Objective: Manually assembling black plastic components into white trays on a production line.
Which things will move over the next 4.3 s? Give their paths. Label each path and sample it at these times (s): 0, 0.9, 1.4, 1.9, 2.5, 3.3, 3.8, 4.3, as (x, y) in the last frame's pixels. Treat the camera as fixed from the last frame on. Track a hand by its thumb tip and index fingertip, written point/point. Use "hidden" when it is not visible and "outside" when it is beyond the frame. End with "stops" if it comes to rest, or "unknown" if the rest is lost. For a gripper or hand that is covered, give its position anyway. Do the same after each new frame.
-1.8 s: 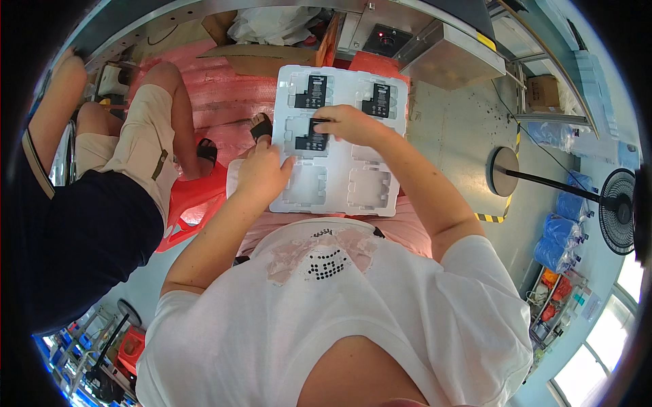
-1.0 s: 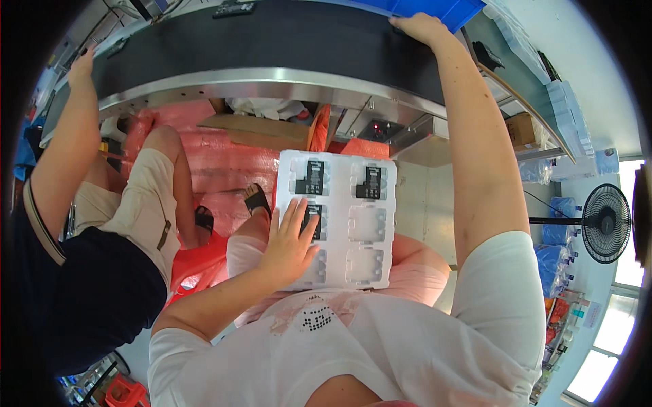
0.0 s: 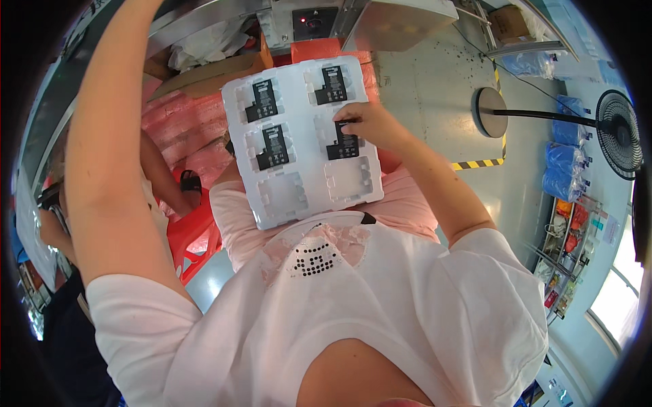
black L-shaped battery: (344, 140) (337, 125) (338, 133) stops
black L-shaped battery: (198, 35) (279, 182) (283, 184) (283, 192) (290, 183) (277, 174) (280, 172) (281, 182)
black L-shaped battery: hidden hidden hidden outside hidden (338, 167) (340, 165) (347, 165)
white plastic six-slot tray: hidden (50, 191) (50, 191) (50, 191) (50, 191) hidden hidden (489, 79)
left hand: outside (271, 198)/(270, 205) (274, 209)/(263, 209) (281, 208)/(269, 207) (287, 197)/(280, 202) (264, 189)/(259, 189) (311, 189)/(306, 179) (335, 181)/(342, 161)
right hand: (345, 130)/(335, 118) (339, 154)/(333, 139) (360, 117)/(357, 94) unknown

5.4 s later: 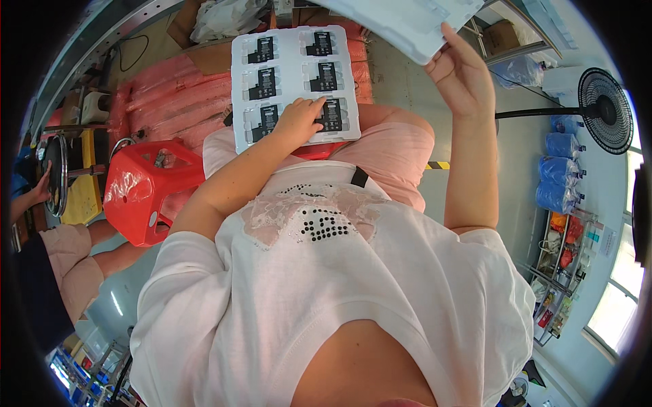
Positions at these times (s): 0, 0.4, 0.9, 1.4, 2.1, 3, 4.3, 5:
black L-shaped battery: (266, 122) (266, 122) (266, 122) (266, 122) (266, 122) (266, 122) (264, 124) (263, 141)
white plastic six-slot tray: (407, 18) (354, 20) (262, 82) (299, 88) (286, 87) (320, 116) (378, 124) (363, 108)
left hand: (319, 127)/(324, 101) (276, 72)/(293, 69) (176, 100)/(189, 98) (242, 89)/(231, 97) (251, 85)/(241, 95) (336, 94)/(331, 84) (255, 110)/(249, 115) (336, 130)/(326, 124)
right hand: (455, 32)/(435, 20) (393, 73)/(378, 61) (349, 100)/(332, 101) (350, 88)/(358, 90) (353, 92)/(363, 96) (433, 115)/(419, 119) (440, 139)/(434, 148) (432, 109)/(418, 110)

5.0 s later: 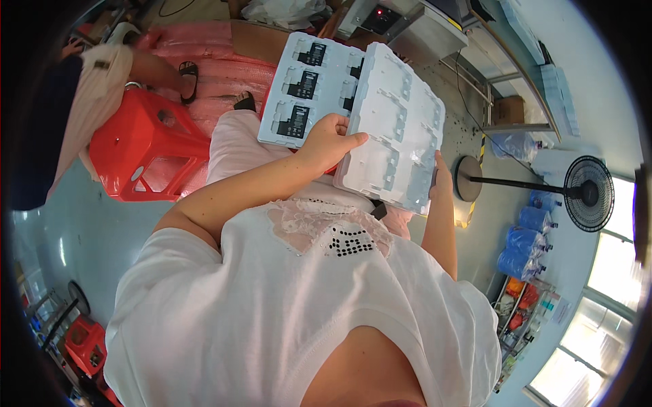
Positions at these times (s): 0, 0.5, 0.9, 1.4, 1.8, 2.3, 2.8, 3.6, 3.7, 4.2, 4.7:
white plastic six-slot tray: (393, 127) (378, 127) (386, 128) (390, 125) (390, 128) (389, 127) (389, 129) (391, 128) (391, 127) (383, 128) (358, 120)
left hand: (365, 136)/(354, 130) (335, 136)/(315, 127) (342, 143)/(323, 133) (351, 154)/(330, 140) (339, 187)/(327, 173) (339, 186)/(326, 174) (321, 181)/(328, 161) (339, 176)/(331, 166) (338, 178)/(330, 165) (324, 176)/(313, 160) (286, 142)/(273, 140)
right hand: (437, 152)/(424, 150) (431, 139)/(424, 141) (432, 144)/(436, 160) (440, 137)/(440, 151) (443, 139)/(442, 152) (444, 140)/(442, 153) (445, 143)/(441, 158) (441, 145)/(440, 165) (442, 145)/(441, 166) (432, 147)/(431, 163) (407, 147)/(402, 149)

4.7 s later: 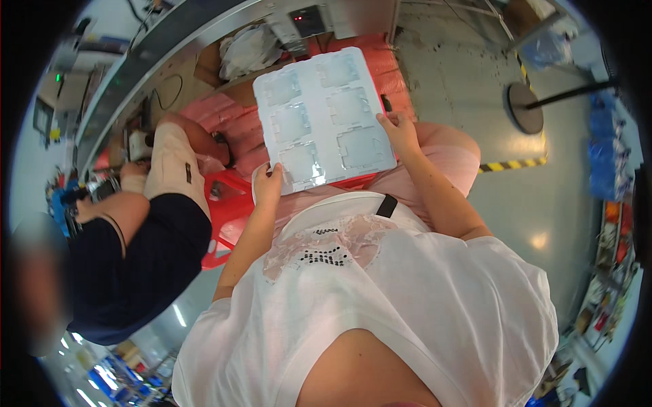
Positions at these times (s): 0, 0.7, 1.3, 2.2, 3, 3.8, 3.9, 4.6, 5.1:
white plastic six-slot tray: (323, 119) (310, 117) (311, 114) (290, 127) (312, 116) (313, 125) (312, 124) (315, 118) (312, 114)
stack of black batteries: outside outside outside outside outside outside outside outside (246, 90)
left hand: (276, 164)/(273, 165) (247, 149)/(253, 157) (243, 144)/(247, 148) (239, 147)/(243, 151) (271, 137)/(263, 144) (276, 141)/(255, 138) (276, 141)/(255, 139) (277, 128)/(257, 126) (272, 130)/(252, 124)
right hand: (379, 115)/(385, 117) (355, 133)/(360, 126) (353, 135)/(357, 124) (413, 112)/(400, 111) (352, 133)/(369, 118) outside outside outside (291, 90)/(268, 73)

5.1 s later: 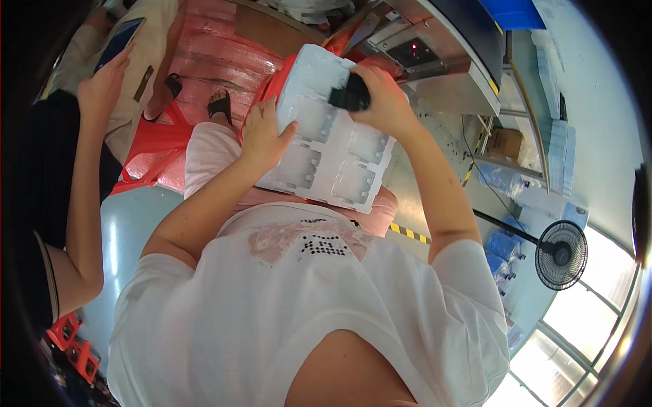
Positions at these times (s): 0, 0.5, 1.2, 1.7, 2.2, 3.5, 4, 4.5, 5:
stack of black batteries: (351, 93) (362, 87) (385, 107) (383, 106) (379, 105) (342, 119) (364, 139) (359, 170) (350, 175)
left hand: (292, 125)/(271, 97) (308, 98)/(290, 68) (313, 80)/(302, 54) (316, 72)/(310, 67) (317, 74)/(314, 62) (293, 111)/(271, 88) (296, 129)/(323, 105) (294, 127)/(333, 100) (281, 173)/(308, 156)
right hand: (357, 113)/(355, 73) (364, 103)/(366, 67) (385, 120)/(390, 89) (385, 119)/(391, 89) (383, 118)/(387, 88) (339, 135)/(342, 97) (364, 155)/(367, 118) (354, 185)/(359, 146) (346, 194)/(349, 180)

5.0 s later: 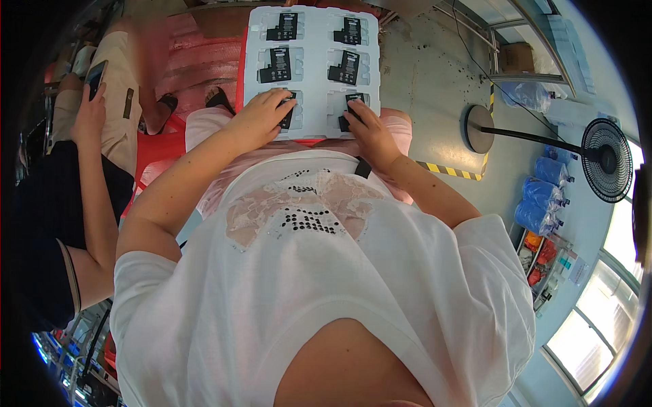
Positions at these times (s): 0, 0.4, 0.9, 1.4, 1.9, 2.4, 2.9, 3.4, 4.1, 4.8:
left hand: (275, 128)/(294, 102) (281, 127)/(291, 105) (280, 126)/(284, 110) (279, 128)/(288, 112) (277, 111)/(280, 97) (270, 93)/(269, 79) (279, 78)/(273, 53) (281, 62)/(270, 42) (278, 53)/(272, 49) (267, 78)/(263, 65)
right hand: (351, 131)/(348, 114) (355, 130)/(353, 109) (357, 128)/(349, 109) (352, 130)/(342, 116) (343, 128)/(340, 112) (346, 112)/(353, 103) (340, 60)/(358, 67) (347, 68)/(366, 67) (347, 65)/(365, 69) (355, 86)/(366, 80)

